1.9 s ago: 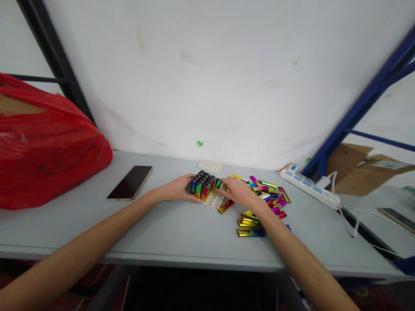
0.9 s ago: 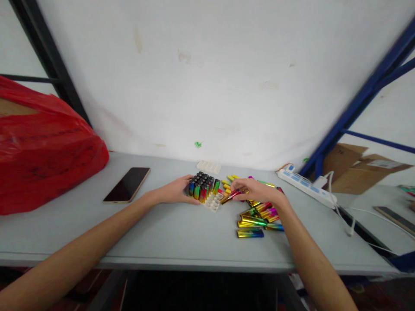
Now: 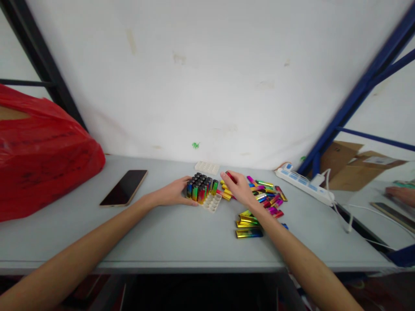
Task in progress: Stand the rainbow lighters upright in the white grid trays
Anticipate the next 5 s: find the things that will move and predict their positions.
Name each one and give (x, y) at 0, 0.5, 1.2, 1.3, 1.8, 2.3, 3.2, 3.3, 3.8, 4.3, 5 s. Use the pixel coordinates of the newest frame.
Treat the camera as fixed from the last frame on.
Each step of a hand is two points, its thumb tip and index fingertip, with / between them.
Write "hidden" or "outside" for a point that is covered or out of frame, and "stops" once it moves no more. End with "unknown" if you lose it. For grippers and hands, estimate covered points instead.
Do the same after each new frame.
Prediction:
white grid tray with lighters: (205, 193) (205, 192) (204, 192) (204, 192) (198, 192) (195, 191) (206, 190) stops
red-gold lighter: (231, 178) (230, 177) (219, 187) (213, 187) (209, 186) (209, 186) (209, 186) (209, 186) (209, 186) hidden hidden
red-gold lighter: hidden hidden hidden hidden (222, 192) (218, 185) (231, 179) (230, 179) (222, 180) (214, 189) (213, 188)
left hand: (199, 207)/(201, 185) (199, 206)/(202, 185) (199, 206)/(202, 185) (199, 206)/(202, 185) (192, 206)/(195, 185) (189, 205)/(192, 185) (202, 204)/(202, 183) stops
right hand: (221, 174)/(229, 184) (222, 173)/(227, 183) (212, 190)/(218, 193) (211, 191)/(219, 192) (228, 180)/(222, 182) (216, 188)/(217, 186) (227, 168)/(231, 183) (227, 168)/(232, 182) (218, 180)/(222, 184) (211, 189)/(213, 189) (234, 172)/(231, 173)

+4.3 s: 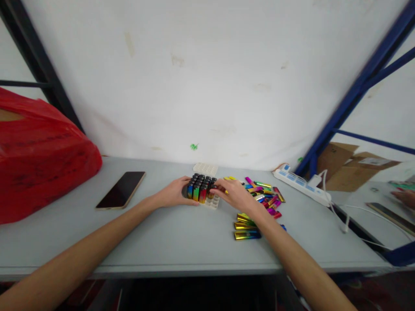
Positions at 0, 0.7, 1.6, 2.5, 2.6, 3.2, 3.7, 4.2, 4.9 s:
green-gold lighter: hidden hidden (233, 179) (226, 180) (225, 182) (226, 188) (212, 195) stops
right hand: (209, 191)/(212, 190) (232, 173)/(229, 174) (236, 182)/(236, 180) (222, 168)/(226, 185) (221, 171)/(227, 187) (220, 177)/(218, 186) (208, 189)/(216, 195) (235, 173)/(233, 174) (238, 180)/(240, 181)

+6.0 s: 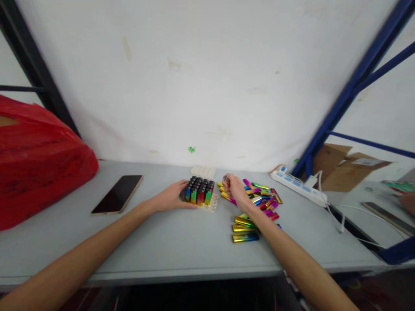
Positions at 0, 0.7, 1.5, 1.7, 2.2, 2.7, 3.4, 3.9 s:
silver-gold lighter: (226, 181) (225, 180) (207, 201) (207, 201) stops
blue-gold lighter: hidden hidden hidden hidden hidden hidden (240, 176) (228, 179)
right hand: (223, 172)/(228, 187) (225, 170)/(219, 183) (205, 199)/(211, 199) (205, 198)/(210, 198) (204, 204)/(214, 205) (244, 177)/(240, 177) (236, 171)/(237, 166) (226, 179)/(225, 175)

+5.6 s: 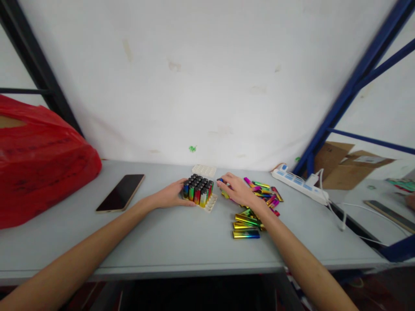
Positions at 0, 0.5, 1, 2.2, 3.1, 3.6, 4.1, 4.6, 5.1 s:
blue-gold lighter: (223, 182) (217, 187) (217, 188) (216, 189) (216, 189) (216, 189) (216, 189) hidden hidden
magenta-gold lighter: hidden hidden hidden (228, 192) (234, 177) (233, 177) (228, 178) (218, 188) (215, 191)
right hand: (216, 182)/(223, 190) (215, 187)/(221, 193) (215, 188)/(220, 195) (228, 194)/(231, 191) (229, 168)/(230, 177) (222, 172)/(232, 184) (219, 175)/(225, 184) (212, 187)/(222, 195) (231, 178)/(233, 184)

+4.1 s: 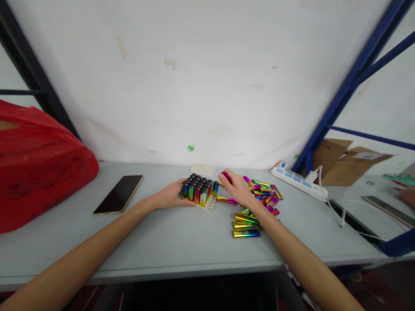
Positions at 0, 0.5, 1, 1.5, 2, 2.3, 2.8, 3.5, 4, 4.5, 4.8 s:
magenta-gold lighter: (227, 177) (218, 187) (215, 191) (215, 191) (215, 191) (215, 191) (215, 191) hidden hidden hidden hidden
blue-gold lighter: (225, 185) (225, 185) (225, 185) (226, 177) (231, 172) (229, 172) (225, 181) (218, 189) (213, 191) stops
magenta-gold lighter: (228, 200) (228, 200) (228, 200) (228, 200) (228, 200) (228, 200) (228, 200) (228, 200) (226, 200) (225, 200) (232, 180)
right hand: (218, 175)/(224, 183) (212, 186)/(222, 194) (231, 177)/(232, 183) (227, 179)/(226, 177) (232, 164)/(230, 169) (223, 168)/(224, 178) (216, 178)/(224, 188) (213, 188)/(221, 197) (207, 197)/(220, 204) (227, 203)/(227, 199) (227, 180)/(229, 181)

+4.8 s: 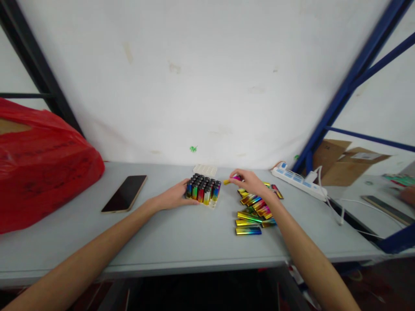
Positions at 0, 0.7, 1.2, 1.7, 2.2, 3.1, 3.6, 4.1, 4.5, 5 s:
magenta-gold lighter: (234, 180) (231, 177) (230, 178) (219, 191) (216, 193) (216, 193) (216, 193) (216, 193) hidden hidden
magenta-gold lighter: hidden hidden hidden hidden hidden (240, 172) (232, 178) (228, 189) (216, 195) (215, 196)
right hand: (229, 180)/(230, 181) (219, 173)/(229, 184) (220, 175)/(227, 184) (215, 190)/(223, 197) (224, 182)/(233, 192) (235, 173)/(236, 172) (228, 170)/(233, 183) (223, 179)/(226, 187) (214, 194)/(223, 193) (222, 171)/(224, 184)

